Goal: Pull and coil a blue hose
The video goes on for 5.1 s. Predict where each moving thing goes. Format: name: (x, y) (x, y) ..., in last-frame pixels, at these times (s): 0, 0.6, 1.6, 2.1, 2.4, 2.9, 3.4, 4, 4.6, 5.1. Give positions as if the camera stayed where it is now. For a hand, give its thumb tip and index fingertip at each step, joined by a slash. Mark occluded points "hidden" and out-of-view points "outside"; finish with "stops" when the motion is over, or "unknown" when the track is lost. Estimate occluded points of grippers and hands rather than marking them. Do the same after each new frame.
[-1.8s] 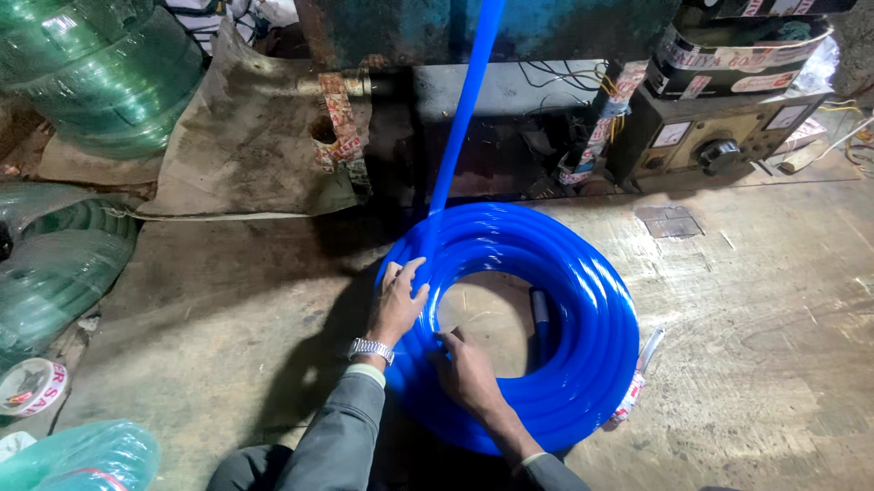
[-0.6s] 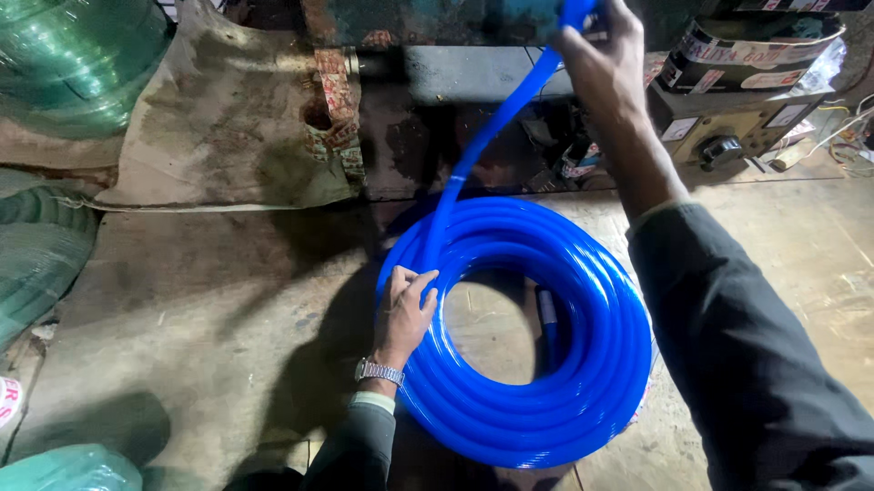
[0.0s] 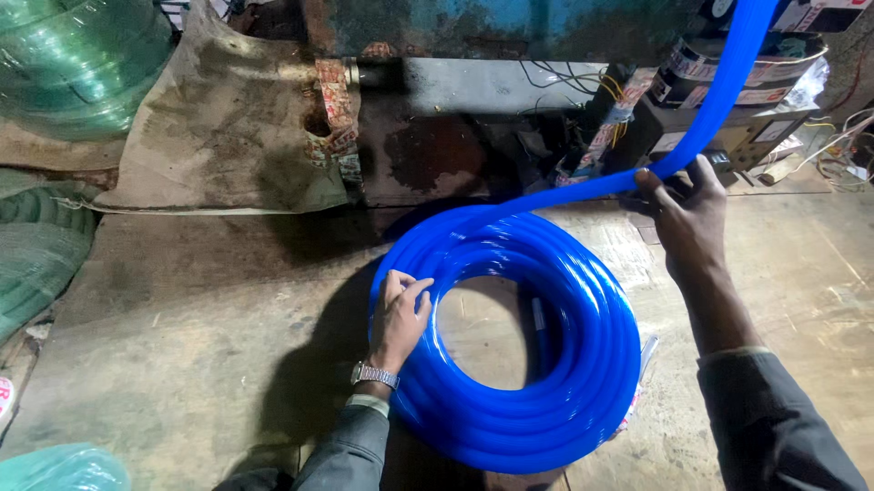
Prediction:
blue hose: (498, 247) (506, 248) (509, 249) (510, 249) (514, 249) (522, 251) stops
left hand: (426, 296)/(430, 281) (424, 295)/(431, 283) (429, 300)/(432, 283) (425, 303)/(431, 283) (427, 303)/(428, 285) (440, 328)/(438, 312) (435, 343)/(431, 315) (448, 368)/(468, 367) (443, 368)/(455, 375) (444, 341)/(437, 322)
right hand: (637, 172)/(656, 173) (608, 223)/(628, 206) (586, 252)/(617, 247) (585, 263)/(614, 262) (592, 268)/(621, 266) (614, 279)/(645, 252) (629, 310)/(649, 283) (615, 328)/(636, 311) (607, 336)/(626, 319) (605, 334)/(625, 315)

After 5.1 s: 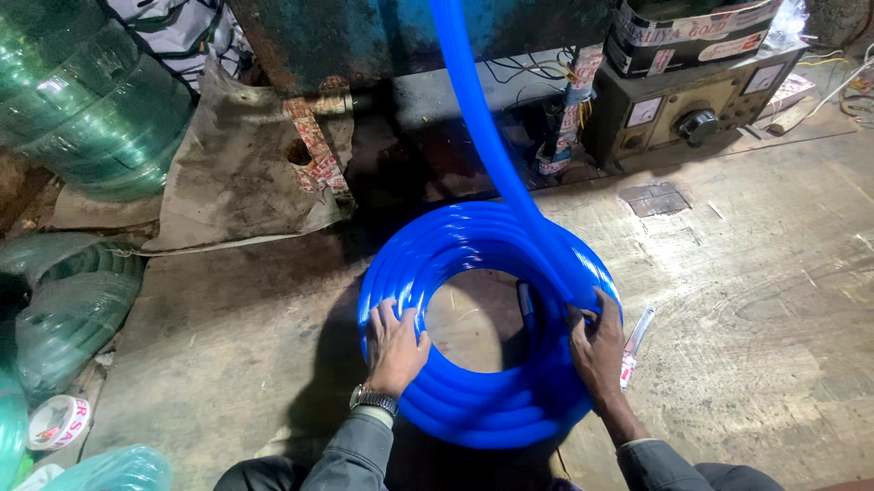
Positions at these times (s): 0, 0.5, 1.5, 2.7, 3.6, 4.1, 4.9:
blue hose: (486, 244) (490, 244) (475, 243) stops
left hand: (422, 330)/(416, 314) (425, 331)/(415, 313) (446, 305)/(453, 321) (403, 309)/(411, 292) (400, 306)/(416, 288) (392, 306)/(398, 284) (403, 298)/(389, 291)
right hand: (575, 307)/(594, 287) (574, 308)/(587, 287) (557, 312)/(568, 279) (540, 306)/(561, 296) (532, 315)/(544, 286) (490, 366)/(483, 349) (494, 377)/(486, 362)

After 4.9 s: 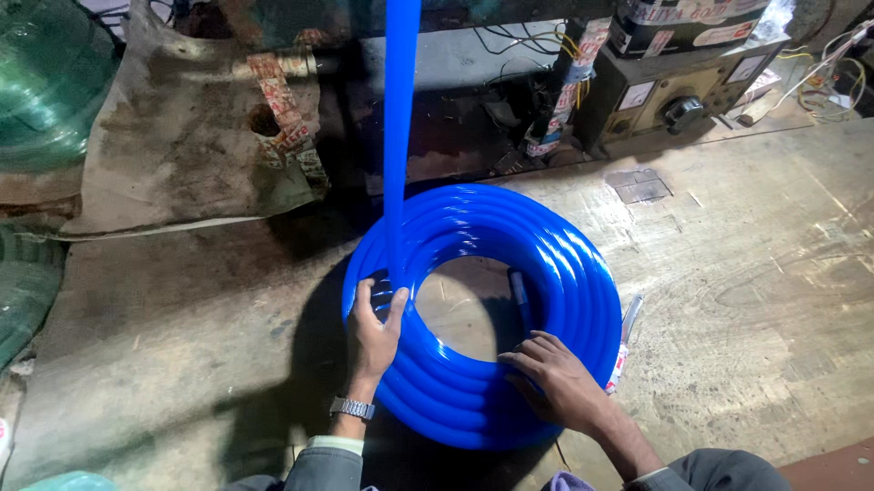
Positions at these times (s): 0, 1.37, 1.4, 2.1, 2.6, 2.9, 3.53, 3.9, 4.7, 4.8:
blue hose: (477, 229) (476, 231) (476, 231) (473, 231) (473, 230) (472, 228) (456, 223) (464, 226) (481, 228) (482, 227)
left hand: (403, 292)/(385, 283) (408, 295)/(392, 272) (409, 296)/(394, 274) (411, 301)/(406, 278) (411, 301)/(407, 281) (409, 298)/(410, 279) (411, 297)/(408, 280) (409, 298)/(409, 284) (420, 266)/(424, 253) (424, 264)/(428, 250)
right hand: (506, 376)/(496, 359) (471, 370)/(465, 358) (471, 372)/(465, 360) (507, 364)/(512, 369) (431, 375)/(440, 352) (459, 320)/(454, 297) (426, 41)/(434, 29) (531, 103)/(555, 89) (578, 166)/(598, 151) (579, 171)/(600, 154)

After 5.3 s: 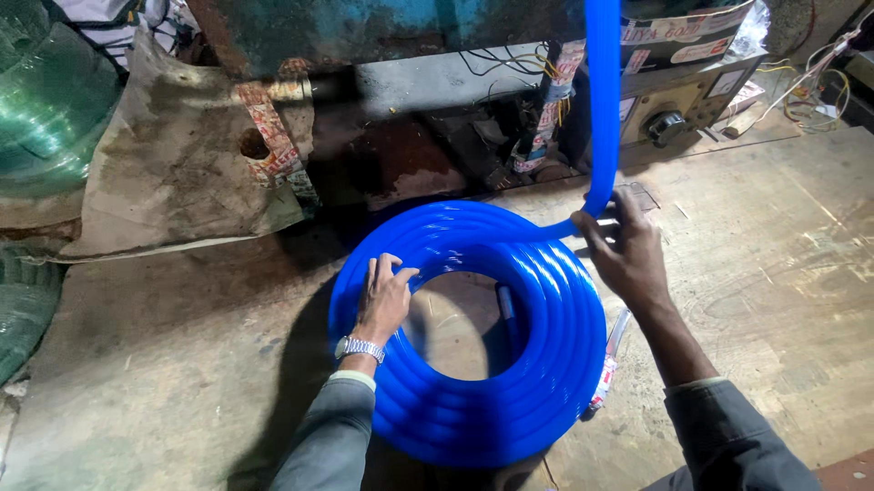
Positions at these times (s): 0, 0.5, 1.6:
left hand: (403, 287)/(415, 276) (401, 288)/(410, 278) (425, 343)/(404, 350)
right hand: (573, 215)/(590, 198) (562, 246)/(578, 228) (554, 284)/(574, 266)

